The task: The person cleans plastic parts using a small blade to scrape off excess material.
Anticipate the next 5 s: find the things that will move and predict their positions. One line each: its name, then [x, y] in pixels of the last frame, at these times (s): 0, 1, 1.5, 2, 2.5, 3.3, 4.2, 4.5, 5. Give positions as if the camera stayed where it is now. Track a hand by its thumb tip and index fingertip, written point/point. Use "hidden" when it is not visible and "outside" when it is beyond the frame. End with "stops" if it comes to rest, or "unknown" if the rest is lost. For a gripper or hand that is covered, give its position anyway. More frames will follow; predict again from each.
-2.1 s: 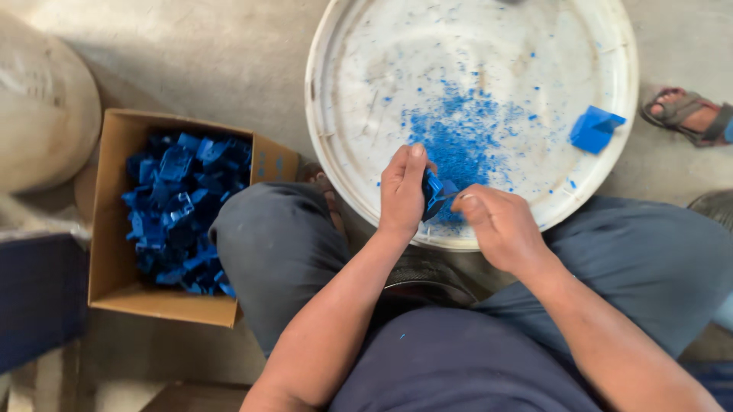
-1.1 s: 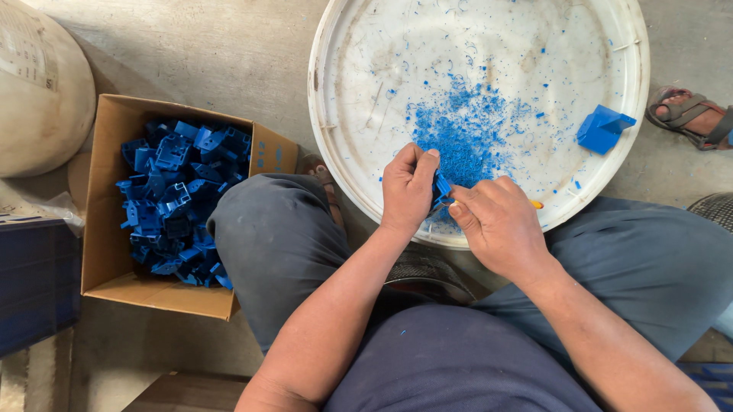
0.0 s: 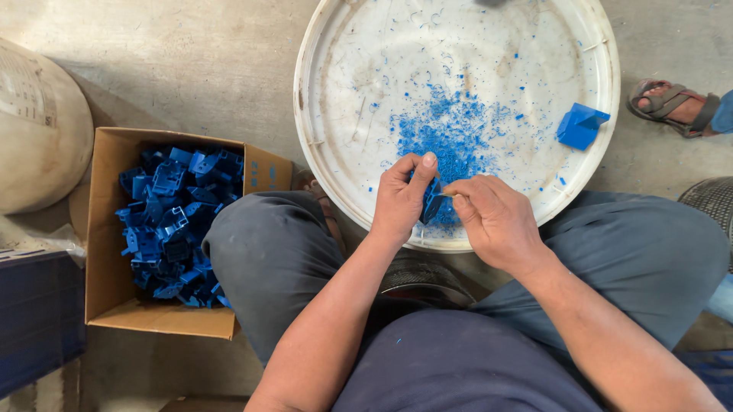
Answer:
small yellow-handled blade: [449, 196] [476, 207] [460, 188] [466, 195] [462, 200] [457, 200] [455, 209] stops
left hand: [430, 158]/[435, 180] [424, 156]/[435, 180] [422, 153]/[431, 180] [440, 160]/[437, 182] [444, 164]/[437, 187] [444, 162]/[436, 186] [443, 160]/[436, 184] [444, 159]/[437, 182] [436, 156]/[433, 180]
right hand: [455, 196]/[450, 190] [440, 209]/[443, 202] [457, 191]/[453, 180] [431, 227]/[457, 194] [429, 235]/[460, 202] [423, 238]/[455, 200] [427, 231]/[457, 212] stops

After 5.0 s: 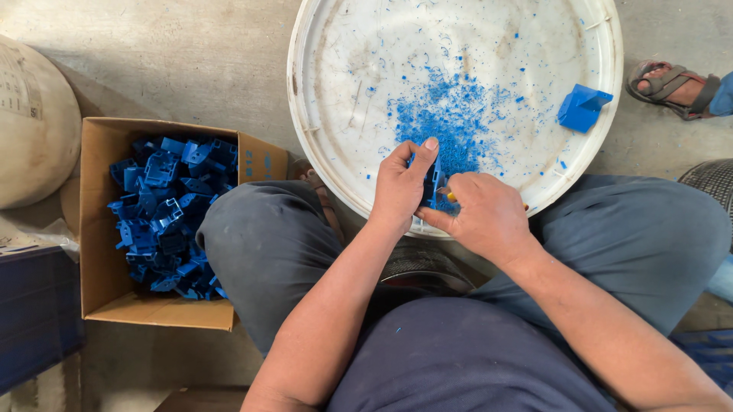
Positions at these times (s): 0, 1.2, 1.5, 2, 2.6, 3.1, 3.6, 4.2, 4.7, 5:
blue plastic part: [433, 185] [430, 168] [432, 168] [432, 175] [436, 193] [431, 178] stops
small yellow-handled blade: [451, 196] [462, 183] [459, 186] [454, 181] [447, 175] [466, 190] [453, 182] stops
left hand: [432, 142]/[429, 167] [401, 133]/[415, 149] [401, 136]/[415, 153] [414, 139]/[421, 157] [436, 149]/[433, 168] [419, 136]/[418, 158] stops
right hand: [422, 216]/[455, 202] [430, 195]/[464, 199] [432, 192]/[460, 202] [462, 171]/[464, 178] [454, 174]/[464, 176] [440, 200]/[452, 184] [423, 204]/[448, 180] stops

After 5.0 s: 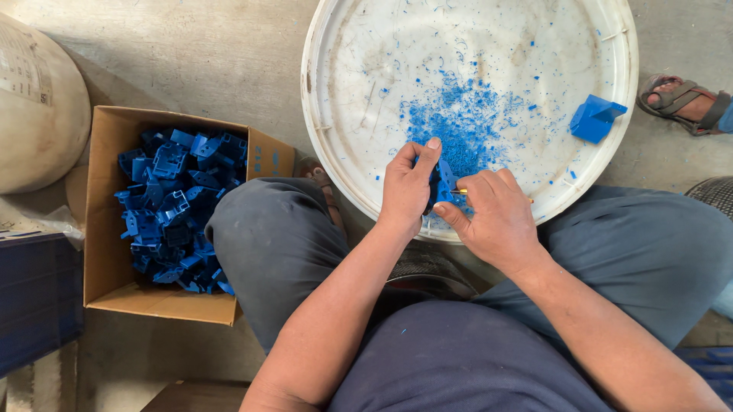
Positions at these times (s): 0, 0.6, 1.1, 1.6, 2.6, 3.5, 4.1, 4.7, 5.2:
small yellow-handled blade: [463, 191] [458, 198] [469, 204] [475, 194] [472, 203] [473, 199] [478, 184] [472, 187] [468, 196]
left hand: [434, 141]/[432, 165] [440, 146]/[436, 168] [448, 147]/[441, 163] [422, 138]/[438, 152] [422, 143]/[436, 157] [431, 144]/[436, 146] [445, 156]/[443, 159] [444, 161]/[440, 168] [446, 161]/[438, 168]
right hand: [434, 209]/[459, 190] [433, 216]/[461, 203] [446, 213]/[461, 217] [444, 215]/[467, 197] [438, 220]/[473, 212] [444, 209]/[468, 213] [446, 209]/[466, 183] [436, 232]/[469, 191] [434, 224]/[473, 208]

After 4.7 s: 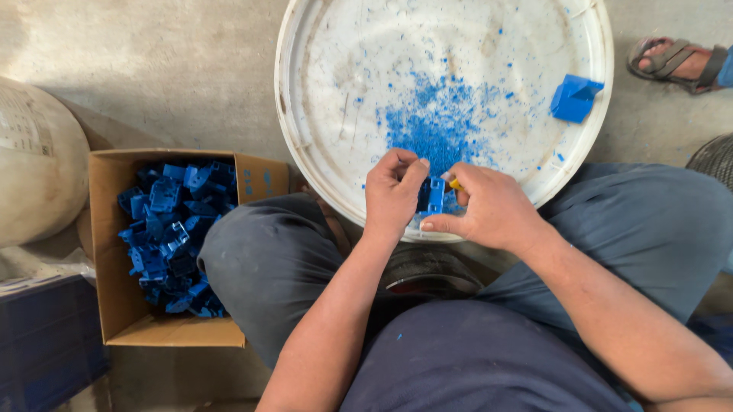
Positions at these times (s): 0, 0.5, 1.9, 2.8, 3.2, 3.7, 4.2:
left hand: [423, 161]/[421, 169] [425, 161]/[419, 169] [418, 159]/[426, 175] [421, 159]/[425, 182] [424, 160]/[429, 183] [425, 162]/[430, 180] [415, 158]/[424, 178]
right hand: [425, 233]/[452, 186] [422, 225]/[459, 203] [430, 209]/[459, 187] [428, 210]/[460, 185] [430, 209]/[461, 189] [436, 202]/[467, 205] [434, 203]/[460, 182]

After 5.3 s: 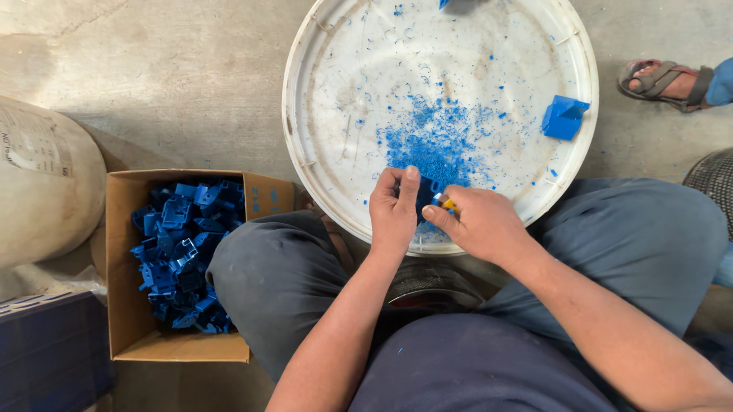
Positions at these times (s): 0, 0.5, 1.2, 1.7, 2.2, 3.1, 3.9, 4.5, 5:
left hand: [411, 171]/[415, 187] [416, 193]/[417, 185] [410, 178]/[416, 184] [418, 177]/[423, 192] [421, 177]/[423, 194] [419, 174]/[419, 194] [416, 172]/[417, 192] [411, 169]/[414, 188] [406, 167]/[410, 182]
right hand: [425, 214]/[449, 211] [423, 214]/[455, 210] [425, 215]/[456, 210] [419, 243]/[444, 202] [419, 240]/[448, 210] [416, 236]/[447, 206] [416, 242]/[440, 202] [413, 237]/[446, 217] [419, 236]/[444, 219]

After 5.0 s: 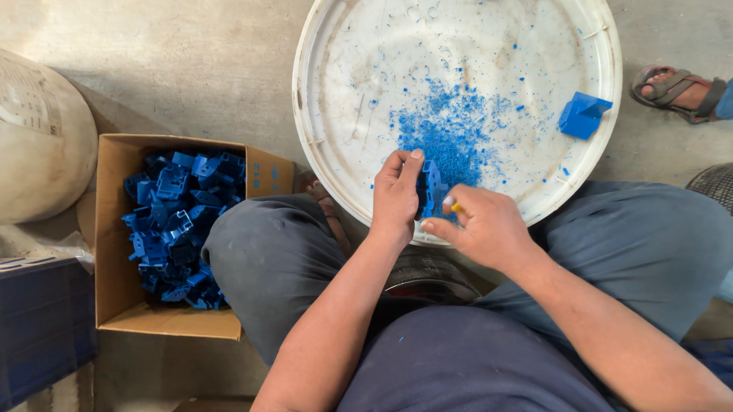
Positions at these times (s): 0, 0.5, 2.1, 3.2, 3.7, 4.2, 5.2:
blue plastic part: [429, 190] [438, 205] [384, 207] [366, 227] [391, 219] [424, 209] [447, 213]
small yellow-handled blade: [455, 207] [470, 180] [427, 220] [422, 230] hidden hidden [475, 216]
left hand: [418, 153]/[421, 168] [435, 163]/[449, 182] [394, 203]/[387, 190] [354, 203]/[367, 211] [285, 220]/[298, 227] [391, 201]/[391, 213] [444, 177]/[436, 195]
right hand: [427, 226]/[453, 210] [447, 186]/[458, 187] [414, 232]/[418, 210] [430, 238]/[414, 230] unknown

